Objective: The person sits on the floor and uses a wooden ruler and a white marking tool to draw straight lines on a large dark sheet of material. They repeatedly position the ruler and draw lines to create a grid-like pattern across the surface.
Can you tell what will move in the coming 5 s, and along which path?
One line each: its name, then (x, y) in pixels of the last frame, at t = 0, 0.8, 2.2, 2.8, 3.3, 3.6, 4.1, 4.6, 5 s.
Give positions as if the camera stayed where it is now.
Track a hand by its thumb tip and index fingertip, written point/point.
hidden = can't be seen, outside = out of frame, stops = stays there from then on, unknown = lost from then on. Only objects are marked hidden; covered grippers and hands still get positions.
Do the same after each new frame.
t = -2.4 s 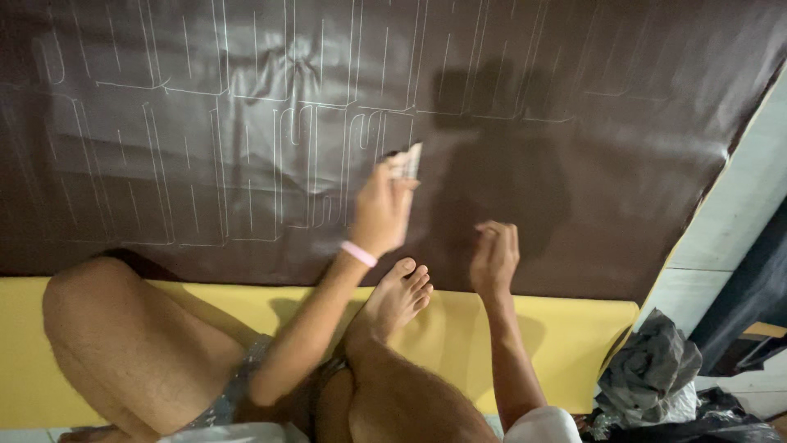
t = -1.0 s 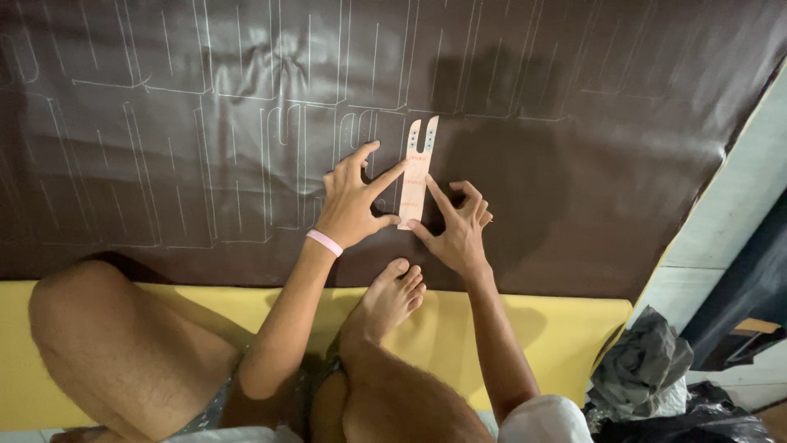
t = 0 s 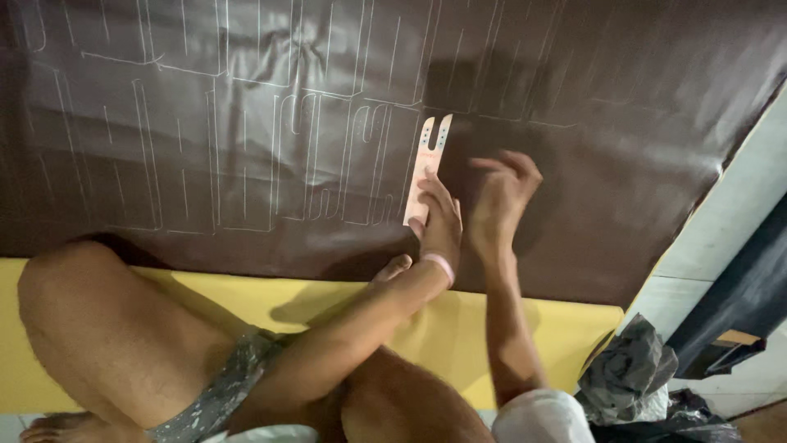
pale pink slotted ruler template: (427, 171) (424, 174) (421, 174) (425, 172) (427, 165) (425, 165) (424, 171) (423, 171) (323, 173)
thin white marking pen: hidden hidden (455, 123) (416, 238) (436, 182) (449, 144) (450, 135) (437, 132) (510, 154)
left hand: (410, 219)/(431, 190) (409, 219)/(441, 190) (409, 181)/(431, 143) (412, 181)/(437, 141) (410, 189)/(432, 156) (411, 194)/(427, 163) (410, 195)/(428, 166) (409, 197)/(431, 168) (370, 173)/(339, 156)
right hand: (491, 170)/(482, 177) (465, 137)/(442, 130) (476, 137)/(466, 126) (442, 259)/(428, 245) (487, 190)/(471, 178) (476, 159)/(465, 145) (466, 149)/(455, 143) (455, 139)/(447, 134) (536, 170)/(523, 162)

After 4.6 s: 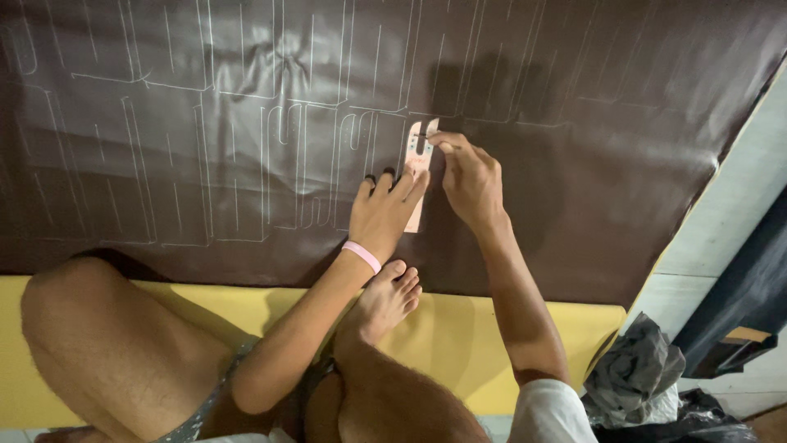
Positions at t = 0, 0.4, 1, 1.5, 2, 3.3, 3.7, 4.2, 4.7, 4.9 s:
pale pink slotted ruler template: (417, 176) (318, 181) (449, 182) (438, 168) stops
thin white marking pen: (429, 138) (502, 157) hidden hidden hidden hidden hidden (474, 123) (448, 219) (441, 231)
left hand: (404, 201)/(426, 172) (365, 179)/(333, 163) (429, 175)/(416, 152) (418, 213)/(427, 154) (415, 216)/(426, 155) (429, 216)/(440, 190) (421, 218)/(457, 196) (447, 209)/(453, 189) (422, 214)/(433, 202) (421, 214)/(432, 202)
right hand: (448, 144)/(439, 139) (529, 172)/(516, 164) (465, 214)/(484, 189) (433, 217)/(453, 170) (429, 218)/(449, 174) (441, 232)/(426, 224) (457, 171)/(449, 159) (504, 131)/(487, 122) (461, 246)/(453, 228) (443, 256)/(437, 245)

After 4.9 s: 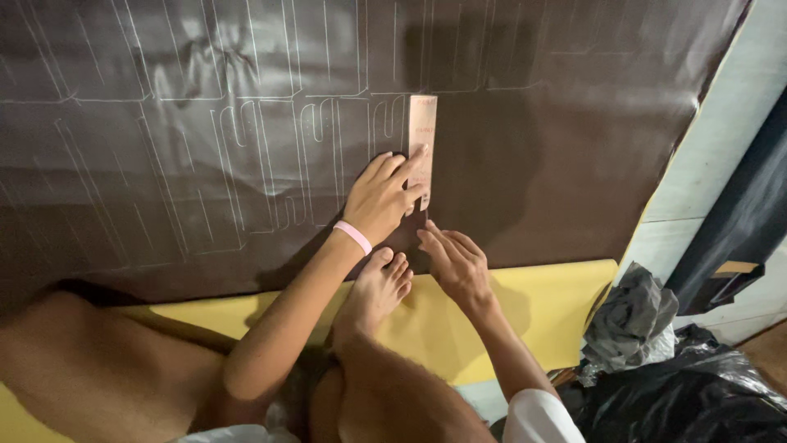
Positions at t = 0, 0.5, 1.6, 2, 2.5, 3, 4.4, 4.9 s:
pale pink slotted ruler template: (421, 153) (417, 155) (412, 157) (413, 159) (411, 160) (354, 147) (467, 255) (467, 255)
thin white marking pen: (428, 218) (419, 226) (430, 210) (435, 200) (423, 213) hidden hidden hidden
left hand: (407, 203)/(418, 189) (403, 205)/(419, 189) (400, 204)/(416, 179) (397, 208)/(416, 181) (396, 215)/(416, 181) (371, 175)/(385, 159) (423, 215)/(425, 167) (479, 295)/(482, 278)
right hand: (433, 243)/(425, 232) (443, 248)/(428, 236) (457, 227)/(442, 214) (457, 210)/(446, 203) (440, 216)/(425, 208) (477, 219)/(466, 209) (502, 231)/(510, 222) (476, 220)/(484, 178)

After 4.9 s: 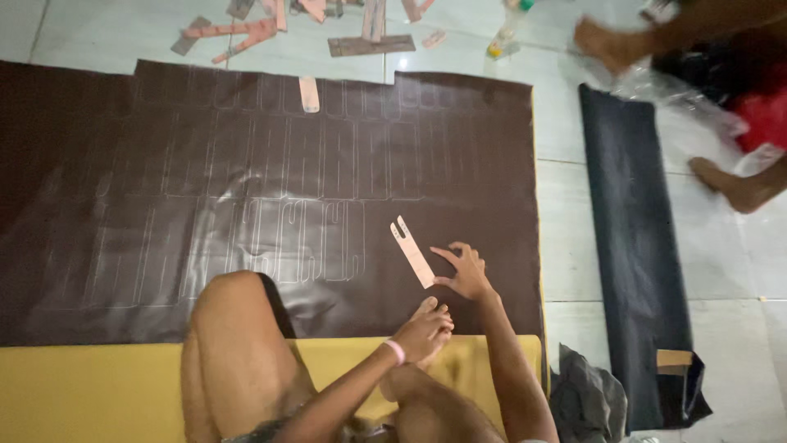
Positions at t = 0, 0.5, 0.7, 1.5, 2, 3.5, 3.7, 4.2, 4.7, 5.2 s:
pale pink slotted ruler template: (414, 253) (380, 207) (377, 197) (372, 188) (366, 190) (363, 181) stops
thin white marking pen: hidden hidden hidden hidden hidden (366, 182) (367, 181) (371, 181) (375, 181) (379, 264)
left hand: (447, 337)/(448, 326) (359, 248)/(355, 224) (363, 254)/(362, 221) (367, 265)/(363, 221) (363, 264)/(362, 227) (367, 235)/(368, 222) (364, 254)/(363, 217) (363, 255)/(362, 215) (361, 257)/(369, 207) (364, 246)/(372, 203)
right hand: (436, 281)/(435, 250) (378, 270)/(388, 235) (379, 265)/(385, 232) (377, 260)/(381, 231) (377, 261)/(382, 232) (381, 186)/(372, 181) (381, 186)/(372, 181) (382, 208)/(372, 203) (391, 188)/(380, 181) (395, 276)/(383, 267)

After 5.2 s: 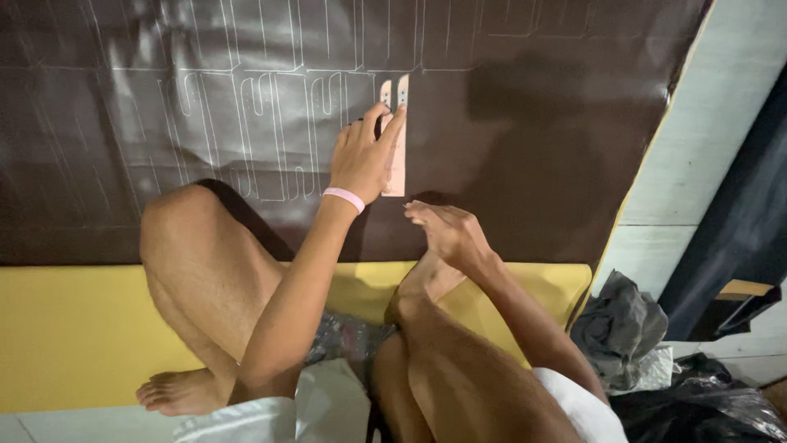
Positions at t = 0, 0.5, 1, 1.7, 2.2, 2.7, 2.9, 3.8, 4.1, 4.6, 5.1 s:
pale pink slotted ruler template: (393, 137) (393, 131) (390, 126) (387, 125) (389, 129) (367, 133) (448, 124) (434, 126) (434, 127) (432, 124) (425, 129)
thin white marking pen: (407, 204) (412, 181) (408, 94) (397, 91) (396, 85) hidden hidden hidden hidden hidden hidden
left hand: (387, 166)/(404, 106) (384, 177)/(401, 110) (381, 170)/(397, 120) (383, 162)/(397, 126) (380, 178)/(404, 129) (371, 122)/(362, 117) (444, 137)/(419, 101) (420, 177)/(425, 112) (420, 177)/(425, 115) (420, 178)/(427, 113) (437, 168)/(436, 138)
right hand: (427, 222)/(412, 211) (442, 192)/(425, 187) (429, 102)/(420, 94) (418, 97)/(403, 88) (412, 93)/(399, 84) (559, 120)/(542, 121) (496, 141)/(502, 125) (438, 183)/(449, 132) (436, 181)/(449, 132) (432, 178)/(448, 129) (487, 116)/(490, 104)

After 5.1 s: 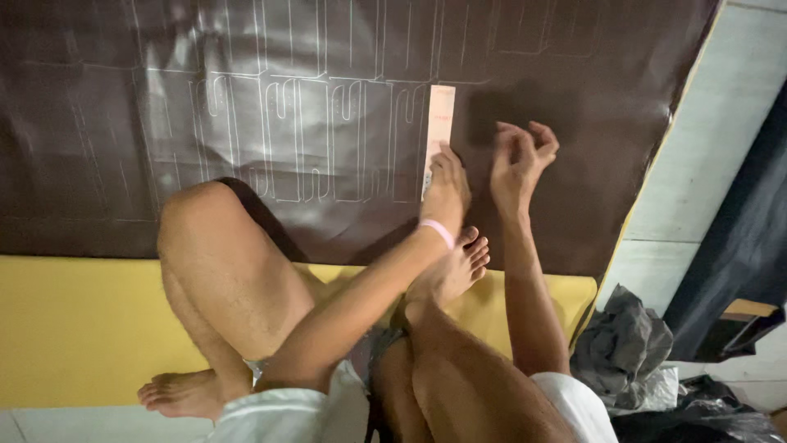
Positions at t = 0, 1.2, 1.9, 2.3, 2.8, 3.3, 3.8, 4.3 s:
thin white marking pen: hidden (443, 85) (455, 193) (438, 200) (441, 202) (444, 168) (456, 183) (457, 174)
left hand: (448, 180)/(448, 152) (452, 176)/(458, 153) (428, 186)/(445, 169) (426, 188)/(443, 169) (424, 189)/(441, 171) (423, 190)/(441, 155) (422, 190)/(440, 166) (423, 193)/(439, 166)
right hand: (498, 132)/(501, 121) (469, 94)/(452, 90) (465, 219)/(455, 207) (451, 220)/(443, 214) (459, 220)/(447, 207) (463, 179)/(451, 171) (474, 198)/(464, 189) (478, 185)/(465, 176)

